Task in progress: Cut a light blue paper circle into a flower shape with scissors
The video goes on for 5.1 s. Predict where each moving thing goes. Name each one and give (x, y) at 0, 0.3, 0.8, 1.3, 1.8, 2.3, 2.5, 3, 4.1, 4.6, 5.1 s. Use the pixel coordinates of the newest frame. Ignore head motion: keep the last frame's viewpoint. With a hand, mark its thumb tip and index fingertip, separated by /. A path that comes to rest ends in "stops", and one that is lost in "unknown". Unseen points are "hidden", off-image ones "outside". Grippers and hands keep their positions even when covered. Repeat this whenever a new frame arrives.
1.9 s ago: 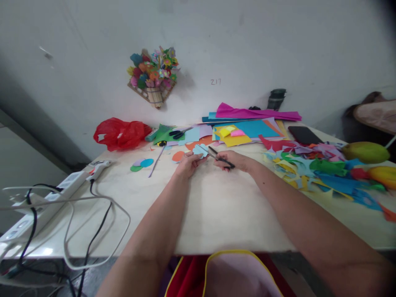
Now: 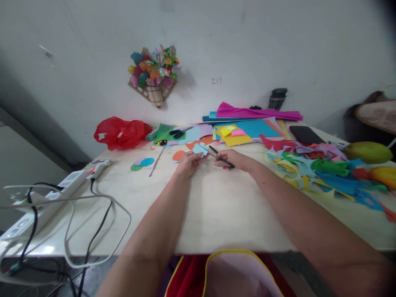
light blue paper flower: (200, 149) (200, 150) (202, 151) (202, 154) (202, 155) (201, 155) (201, 155) (201, 155) (206, 156) stops

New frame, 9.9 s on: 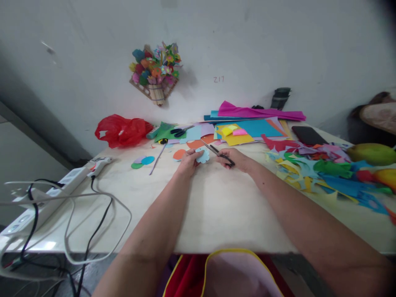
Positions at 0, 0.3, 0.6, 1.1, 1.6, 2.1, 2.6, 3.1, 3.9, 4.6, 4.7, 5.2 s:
light blue paper flower: (203, 154) (204, 157) (207, 156) (211, 157) (207, 153) (203, 152) stops
left hand: (204, 152)/(203, 153) (207, 154)/(206, 155) (210, 156)/(208, 155) (214, 160)/(211, 157) (209, 154)/(207, 153) (205, 152)/(207, 151) (204, 151)/(204, 149) (204, 150)/(204, 149) (205, 151)/(205, 149) (204, 151)/(204, 148) (204, 151)/(204, 149) (206, 154)/(206, 151)
right hand: (214, 159)/(217, 160) (216, 157)/(218, 152) (216, 157)/(218, 150) (216, 156)/(218, 148) (216, 158)/(218, 150) (216, 160)/(219, 160) stops

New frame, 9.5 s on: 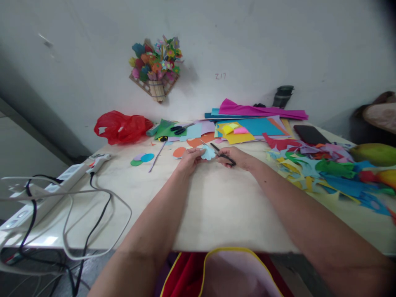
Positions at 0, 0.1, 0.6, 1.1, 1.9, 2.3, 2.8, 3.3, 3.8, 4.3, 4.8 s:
black-handled scissors: (220, 154) (220, 154) (220, 154) (220, 154) (220, 154) (219, 154) (219, 154) (219, 154) (220, 151) (223, 146) (222, 147)
left hand: (205, 150)/(204, 152) (205, 150)/(204, 152) (204, 150)/(202, 152) (204, 150)/(203, 152) (204, 150)/(203, 152) (204, 149)/(201, 152) (203, 149)/(201, 151) (202, 148)/(200, 150) (207, 149)/(205, 151) (212, 154)/(211, 148) (216, 158)/(215, 149)
right hand: (215, 160)/(218, 159) (215, 160)/(217, 159) (214, 160)/(218, 159) (214, 160)/(218, 159) (214, 160)/(217, 159) (214, 159)/(217, 159) (214, 159)/(217, 159) (213, 160)/(217, 160) (215, 156)/(220, 157) (217, 153)/(220, 148) (217, 155)/(219, 147)

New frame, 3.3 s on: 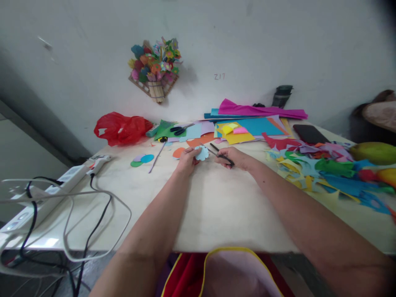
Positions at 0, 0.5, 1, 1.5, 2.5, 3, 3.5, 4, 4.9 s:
light blue paper flower: (202, 153) (205, 153) (210, 157) (213, 158) (203, 150) stops
black-handled scissors: (219, 154) (220, 151) (222, 147) (221, 147) (221, 153) stops
left hand: (202, 149)/(200, 151) (206, 150)/(205, 152) (212, 155)/(211, 149) (216, 159)/(215, 150) (206, 150)/(206, 149) stops
right hand: (213, 160)/(217, 160) (215, 156)/(220, 157) (216, 154)/(219, 148) (217, 155)/(218, 147) (217, 158)/(220, 157) stops

